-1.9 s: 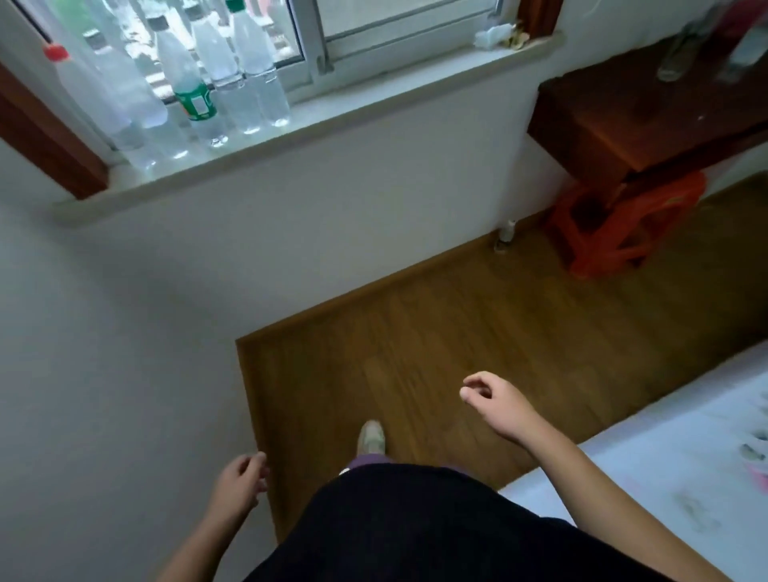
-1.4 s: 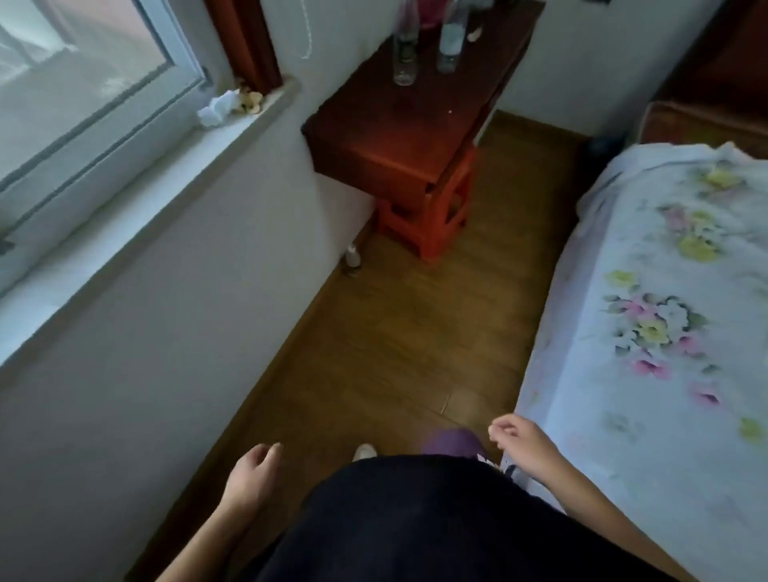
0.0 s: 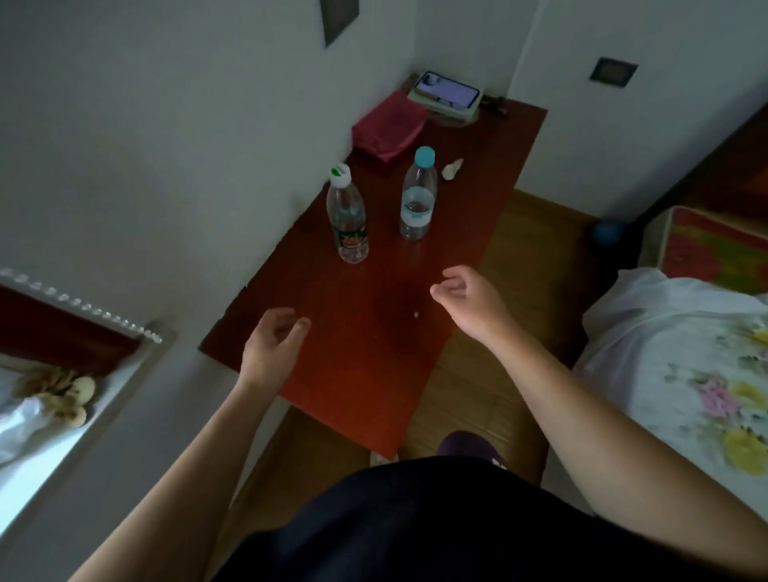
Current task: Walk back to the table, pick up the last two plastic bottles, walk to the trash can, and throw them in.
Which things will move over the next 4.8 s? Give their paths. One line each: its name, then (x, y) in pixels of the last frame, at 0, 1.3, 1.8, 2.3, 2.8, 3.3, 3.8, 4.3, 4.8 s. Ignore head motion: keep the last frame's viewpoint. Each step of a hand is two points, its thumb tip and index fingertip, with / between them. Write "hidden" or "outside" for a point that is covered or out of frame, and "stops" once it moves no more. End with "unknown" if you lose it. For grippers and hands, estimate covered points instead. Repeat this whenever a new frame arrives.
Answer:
white-capped plastic bottle with green label: (348, 218) (252, 386) outside outside outside outside outside outside hidden
blue-capped plastic bottle with pale label: (418, 197) (323, 294) outside outside outside outside hidden hidden hidden
left hand: (307, 316)/(298, 310) (283, 369)/(239, 383) outside outside outside outside unknown
right hand: (431, 284)/(441, 273) (321, 303)/(321, 280) outside outside outside outside unknown

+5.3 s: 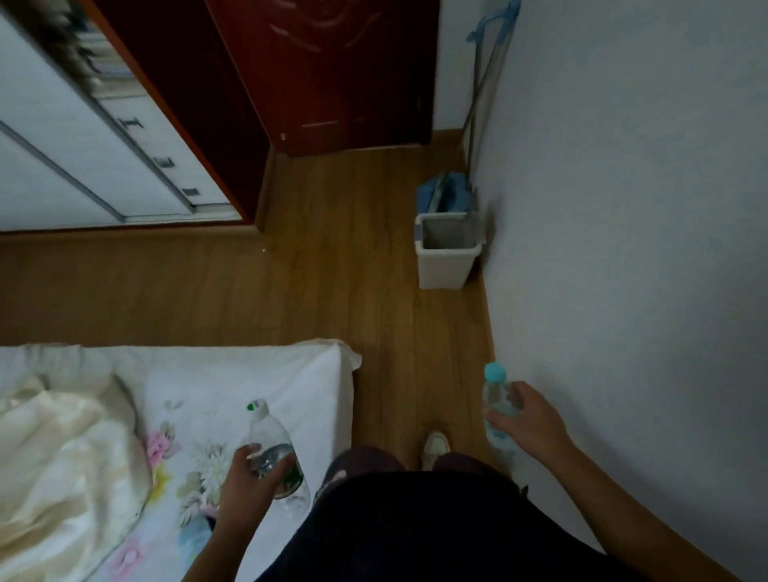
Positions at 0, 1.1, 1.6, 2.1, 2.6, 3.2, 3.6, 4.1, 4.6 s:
white-capped plastic bottle with green label: (276, 456) (257, 183) (254, 127) (311, 65) (383, 78) (437, 162) (450, 205) (446, 204) (446, 217)
blue-capped plastic bottle with pale label: (500, 410) (413, 174) (377, 87) (380, 111) (392, 153) (437, 193) (450, 225) (450, 223) (448, 229)
left hand: (294, 457)/(264, 453) (269, 175)/(255, 183) (261, 125)/(251, 128) (314, 65)/(314, 66) (381, 80)/(390, 77) (435, 163)/(444, 162) (444, 208)/(455, 203) (442, 207)/(453, 201) (440, 213)/(448, 212)
right hand: (479, 412)/(498, 399) (399, 172)/(413, 173) (364, 79)/(381, 82) (375, 101)/(390, 113) (390, 140)/(405, 157) (436, 185)/(448, 200) (448, 220)/(459, 230) (449, 218)/(458, 228) (441, 230)/(450, 238)

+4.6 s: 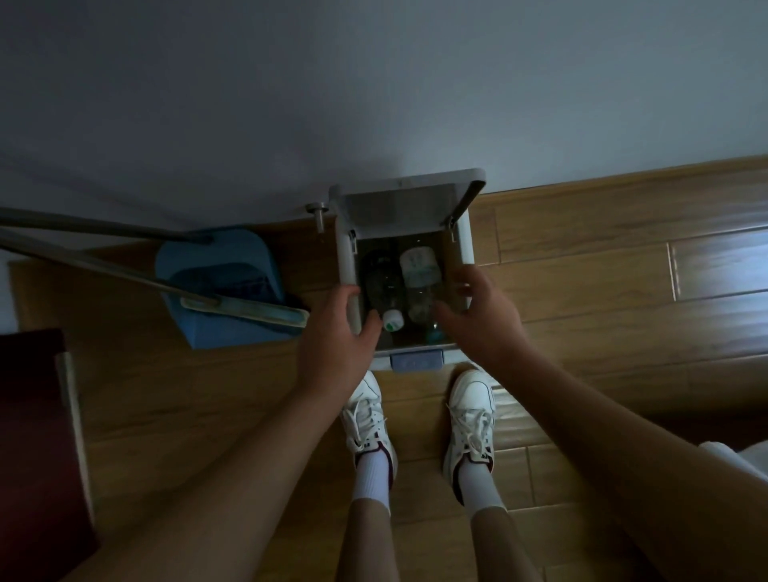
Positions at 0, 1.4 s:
gray hinged trash can lid: (406, 205) (408, 282)
left hand: (378, 311)/(362, 286) (310, 481)/(316, 483)
right hand: (435, 301)/(446, 274) (436, 368)/(420, 331)

